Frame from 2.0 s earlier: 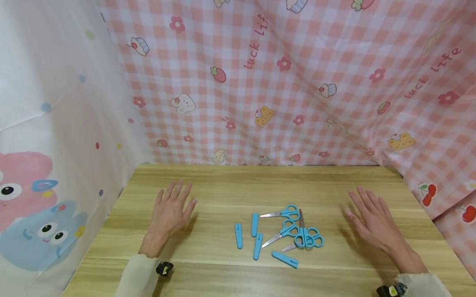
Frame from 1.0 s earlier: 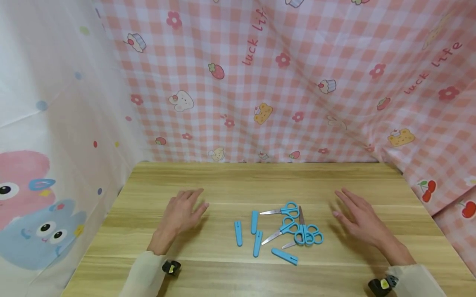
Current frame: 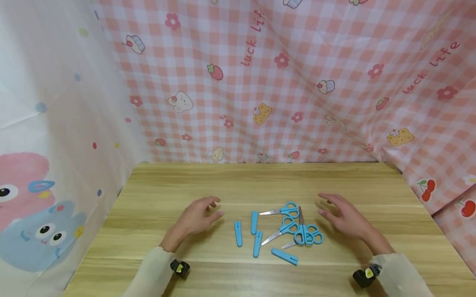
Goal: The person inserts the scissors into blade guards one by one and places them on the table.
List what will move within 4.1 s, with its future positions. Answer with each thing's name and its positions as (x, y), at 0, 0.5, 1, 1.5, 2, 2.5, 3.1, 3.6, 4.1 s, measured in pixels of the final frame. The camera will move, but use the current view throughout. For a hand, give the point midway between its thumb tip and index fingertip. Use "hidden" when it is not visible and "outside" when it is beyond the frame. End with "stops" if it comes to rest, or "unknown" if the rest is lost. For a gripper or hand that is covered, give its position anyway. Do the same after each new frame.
left hand: (221, 205) (230, 206) (239, 207) (245, 209) (252, 212) stops
right hand: (314, 200) (305, 198) (300, 197) (295, 197) (289, 199) (286, 203) stops

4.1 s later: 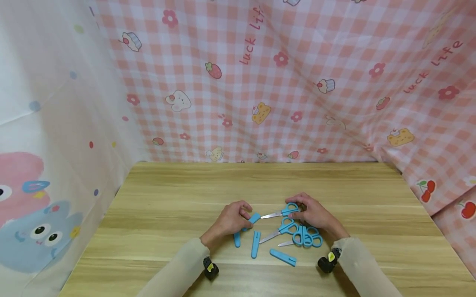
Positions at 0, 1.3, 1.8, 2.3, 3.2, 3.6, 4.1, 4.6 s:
blue-handled scissors: (284, 213) (289, 212) (290, 210) (291, 206) (294, 202) (295, 202) stops
blue blade guard: (251, 221) (251, 221) (248, 219) (250, 217) (248, 213) (246, 212) (242, 210) (239, 210)
left hand: (251, 215) (249, 216) (247, 214) (249, 213) (248, 205) (247, 206) stops
right hand: (284, 205) (287, 209) (288, 205) (290, 201) (293, 196) stops

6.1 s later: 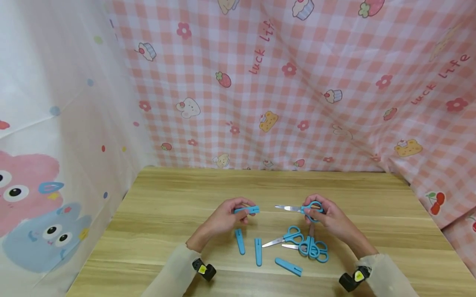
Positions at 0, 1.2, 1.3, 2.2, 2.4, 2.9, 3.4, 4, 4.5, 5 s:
blue-handled scissors: (302, 210) (299, 212) (298, 212) (295, 212) (294, 212) (293, 212) (290, 211) (289, 212) (287, 212) (285, 213)
blue blade guard: (248, 210) (253, 210) (254, 210) (255, 211) (256, 211) (256, 211) (258, 211) stops
left hand: (250, 206) (256, 206) (256, 206) (257, 207) (257, 206) (258, 207) stops
right hand: (301, 205) (297, 208) (297, 208) (293, 208) (293, 208) (290, 207) (288, 205) (286, 205) stops

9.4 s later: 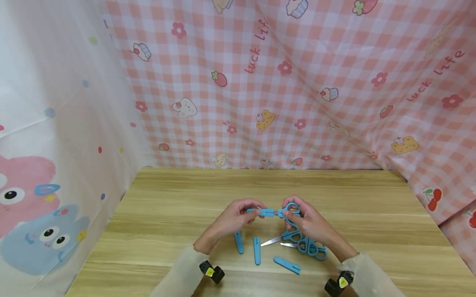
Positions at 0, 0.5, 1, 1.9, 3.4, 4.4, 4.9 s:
blue-handled scissors: (282, 214) (282, 211) (282, 211) (280, 211) (281, 209) (280, 201) (280, 195)
blue blade guard: (261, 212) (261, 210) (261, 210) (262, 210) (264, 208) (264, 200) (263, 195)
left hand: (261, 207) (260, 206) (260, 206) (262, 206) (263, 204) (263, 196) (260, 191)
right hand: (279, 207) (279, 204) (279, 204) (277, 203) (277, 202) (277, 192) (278, 188)

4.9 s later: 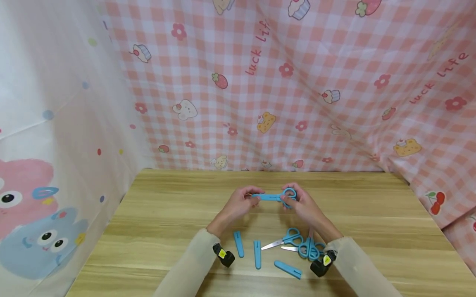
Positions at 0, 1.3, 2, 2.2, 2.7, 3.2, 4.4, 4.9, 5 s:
left hand: (260, 193) (258, 190) (256, 194) (256, 194) (256, 195) (255, 194) (254, 194) (249, 193) (248, 193)

